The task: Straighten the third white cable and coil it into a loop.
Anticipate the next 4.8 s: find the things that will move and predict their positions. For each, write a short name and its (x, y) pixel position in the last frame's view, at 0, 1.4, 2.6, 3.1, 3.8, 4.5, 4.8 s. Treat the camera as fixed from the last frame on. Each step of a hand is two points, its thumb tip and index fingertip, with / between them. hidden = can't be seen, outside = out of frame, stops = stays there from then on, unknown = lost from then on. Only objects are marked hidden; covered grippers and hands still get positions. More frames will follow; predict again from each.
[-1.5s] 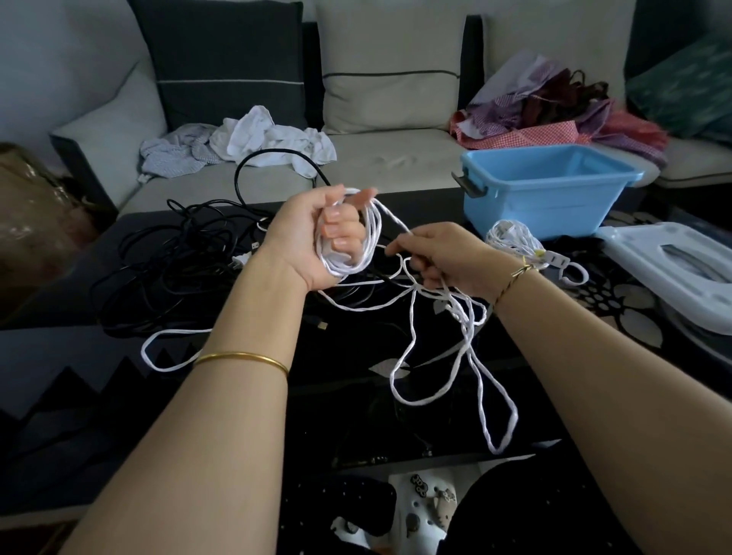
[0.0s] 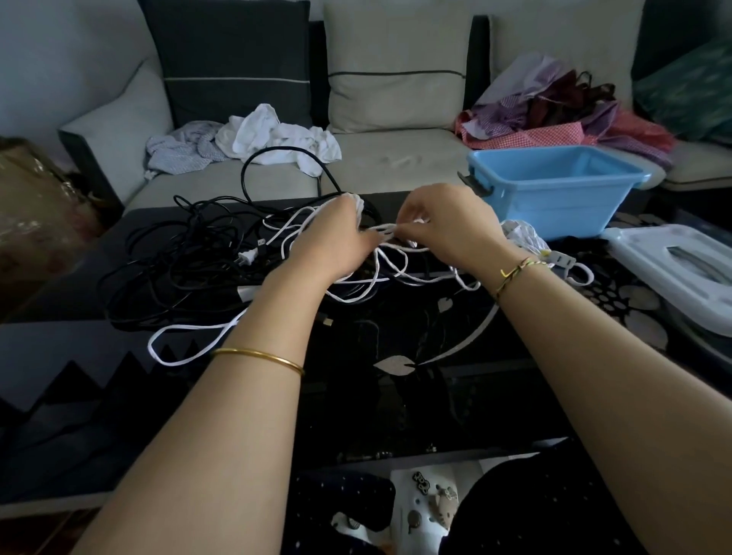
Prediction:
long white cable: (377, 235) (380, 232) (379, 239) (392, 243) (376, 227) (337, 238) (368, 230)
left hand: (378, 228)/(353, 227) (356, 202)/(368, 214) (357, 215)/(370, 227) (392, 196)/(408, 205) (351, 169)/(360, 159) (318, 184)/(322, 184) (367, 216)/(362, 222)
right hand: (391, 224)/(398, 225) (382, 234)/(380, 232) (377, 212)/(392, 217) (409, 166)/(417, 201) (390, 199)/(392, 235) (377, 288)/(380, 295) (415, 210)/(403, 212)

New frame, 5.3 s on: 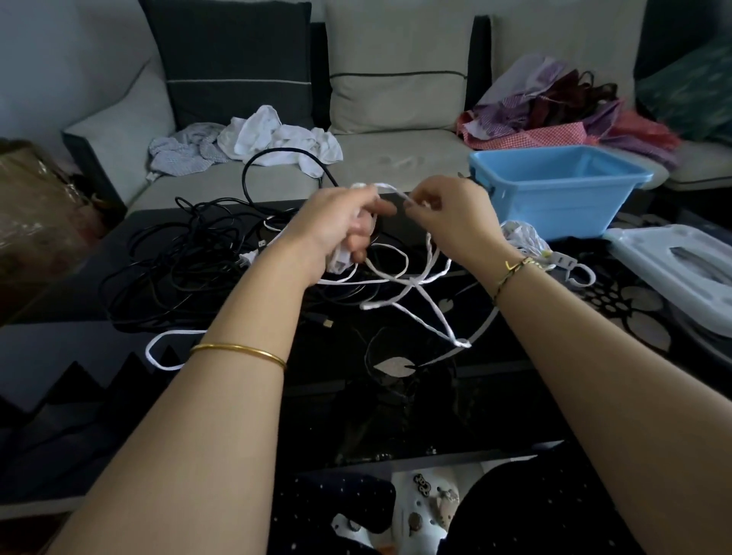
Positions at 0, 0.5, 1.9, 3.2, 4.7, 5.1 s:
long white cable: (348, 257) (335, 240) (372, 222) (365, 224) (352, 219) (385, 225)
left hand: (376, 190)/(394, 212) (335, 166)/(363, 181) (390, 233)/(374, 233) (391, 226)/(368, 235) (368, 226)/(350, 225) (392, 239)/(376, 237)
right hand: (408, 200)/(408, 201) (409, 236)/(396, 227) (416, 232)/(413, 221) (394, 181)/(393, 206) (397, 265)/(401, 271) (425, 216)/(412, 206)

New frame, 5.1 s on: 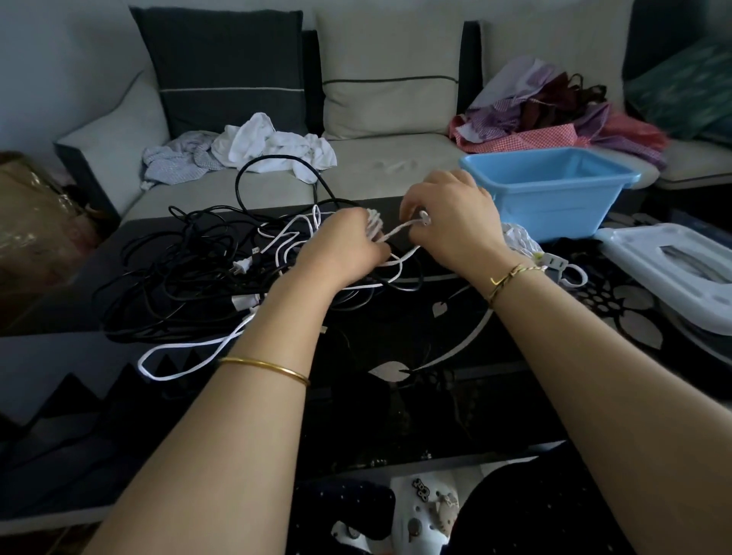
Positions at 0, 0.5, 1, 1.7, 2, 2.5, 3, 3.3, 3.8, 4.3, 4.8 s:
long white cable: (376, 230) (327, 240) (331, 240) (368, 231) (333, 219) (312, 234) (338, 219) (351, 235) (338, 219) (327, 192) (363, 222)
left hand: (383, 244)/(367, 242) (319, 201)/(316, 199) (324, 185)/(334, 184) (341, 168)/(360, 167) (295, 163)/(311, 157) (279, 186)/(283, 190) (327, 166)/(330, 163) (359, 183)/(382, 175) (306, 159)/(319, 164) (344, 187)/(335, 192) (365, 251)/(352, 234)
right hand: (415, 221)/(402, 211) (407, 284)/(390, 272) (404, 274)/(417, 226) (395, 252)/(388, 256) (399, 282)/(388, 277) (421, 289)/(406, 306) (398, 270)/(391, 243) (373, 220)/(367, 234) (362, 271)/(360, 271) (371, 288)/(355, 290) (396, 246)/(394, 241)

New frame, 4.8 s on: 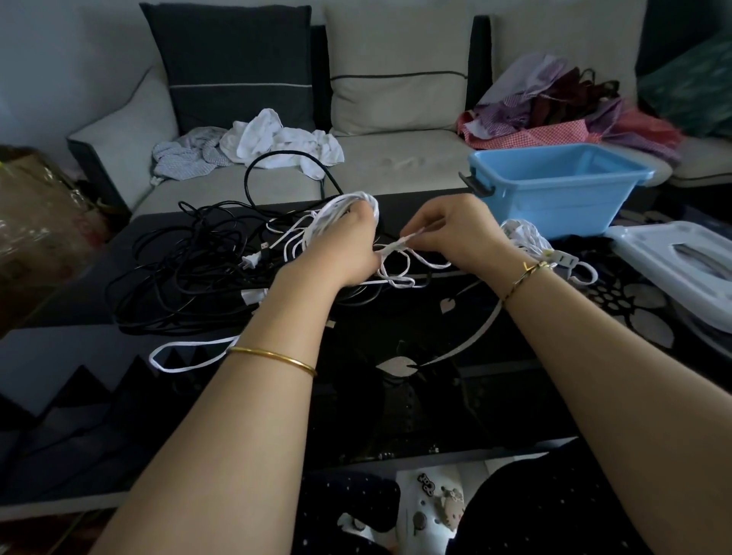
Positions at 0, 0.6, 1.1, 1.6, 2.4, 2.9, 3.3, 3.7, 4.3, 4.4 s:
long white cable: (373, 217) (344, 222) (363, 203) (351, 206) (370, 211) (359, 206) (367, 209) (376, 210) (368, 209) (370, 210)
left hand: (375, 247)/(362, 230) (311, 207)/(300, 184) (364, 214)/(352, 198) (364, 215)/(347, 212) (373, 229)/(365, 213) (359, 211)/(351, 199) (358, 213)/(357, 195) (369, 221)/(372, 203) (357, 221)/(352, 200) (357, 223)/(351, 204)
right hand: (406, 241)/(404, 236) (458, 299)/(457, 297) (378, 228)/(388, 247) (422, 220)/(428, 210) (376, 234)/(378, 196) (381, 223)/(384, 219) (385, 235)/(385, 235) (393, 238)/(406, 251) (411, 236)/(409, 242) (406, 239)/(408, 236)

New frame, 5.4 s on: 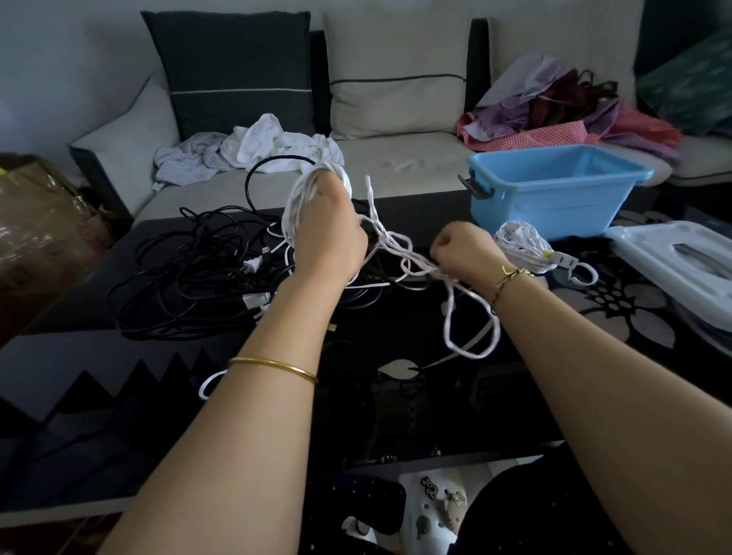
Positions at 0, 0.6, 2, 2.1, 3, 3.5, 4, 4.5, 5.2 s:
long white cable: (350, 200) (367, 206) (319, 212) (325, 211) (333, 215) (311, 206) (292, 183) (334, 194) (371, 225)
left hand: (339, 210)/(333, 188) (363, 217)/(354, 195) (279, 199)/(252, 186) (294, 201)/(285, 187) (348, 231)/(340, 229) (281, 201)/(279, 202) (253, 165)/(240, 162) (338, 191)/(333, 202) (337, 162)/(342, 170)
right hand: (442, 247)/(431, 253) (406, 190)/(392, 216) (453, 277)/(459, 288) (458, 281)/(468, 293) (412, 235)/(419, 243) (445, 266)/(453, 265) (454, 278)/(454, 279) (389, 214)/(370, 226) (396, 238)/(397, 243)

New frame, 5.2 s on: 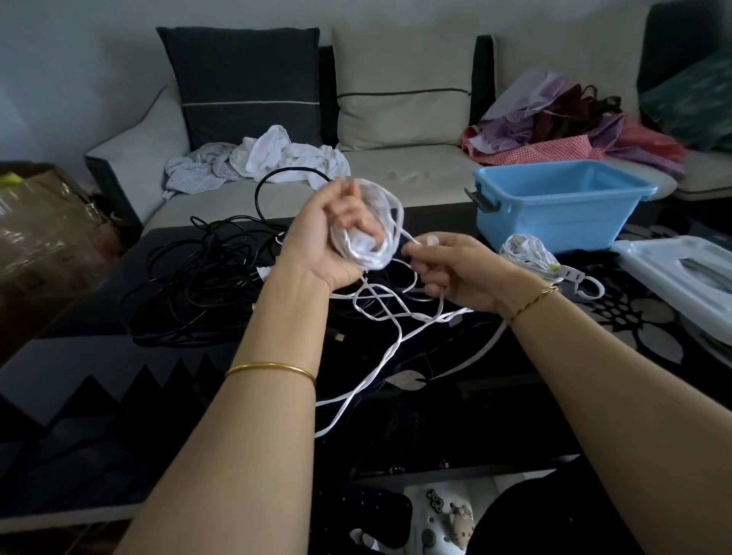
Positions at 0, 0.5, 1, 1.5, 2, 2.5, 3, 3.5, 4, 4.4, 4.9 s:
long white cable: (381, 238) (329, 233) (331, 234) (344, 237) (338, 237) (339, 240) (342, 238) (323, 236) (333, 238) (376, 226) (374, 234)
left hand: (349, 177)/(354, 185) (290, 185)/(301, 191) (301, 192)/(303, 208) (322, 187)/(324, 205) (309, 196)/(314, 208) (313, 201)/(314, 211) (315, 194)/(315, 207) (286, 192)/(292, 206) (320, 194)/(326, 202) (402, 250)/(380, 231) (391, 244)/(386, 245)
right hand: (404, 251)/(406, 255) (391, 257)/(394, 268) (375, 271)/(371, 262) (383, 239)/(389, 245) (371, 263)/(376, 264) (372, 255)/(383, 257) (372, 255)/(363, 250) (410, 259)/(384, 260) (405, 257)/(394, 250) (405, 246)/(400, 242) (403, 254)/(408, 247)

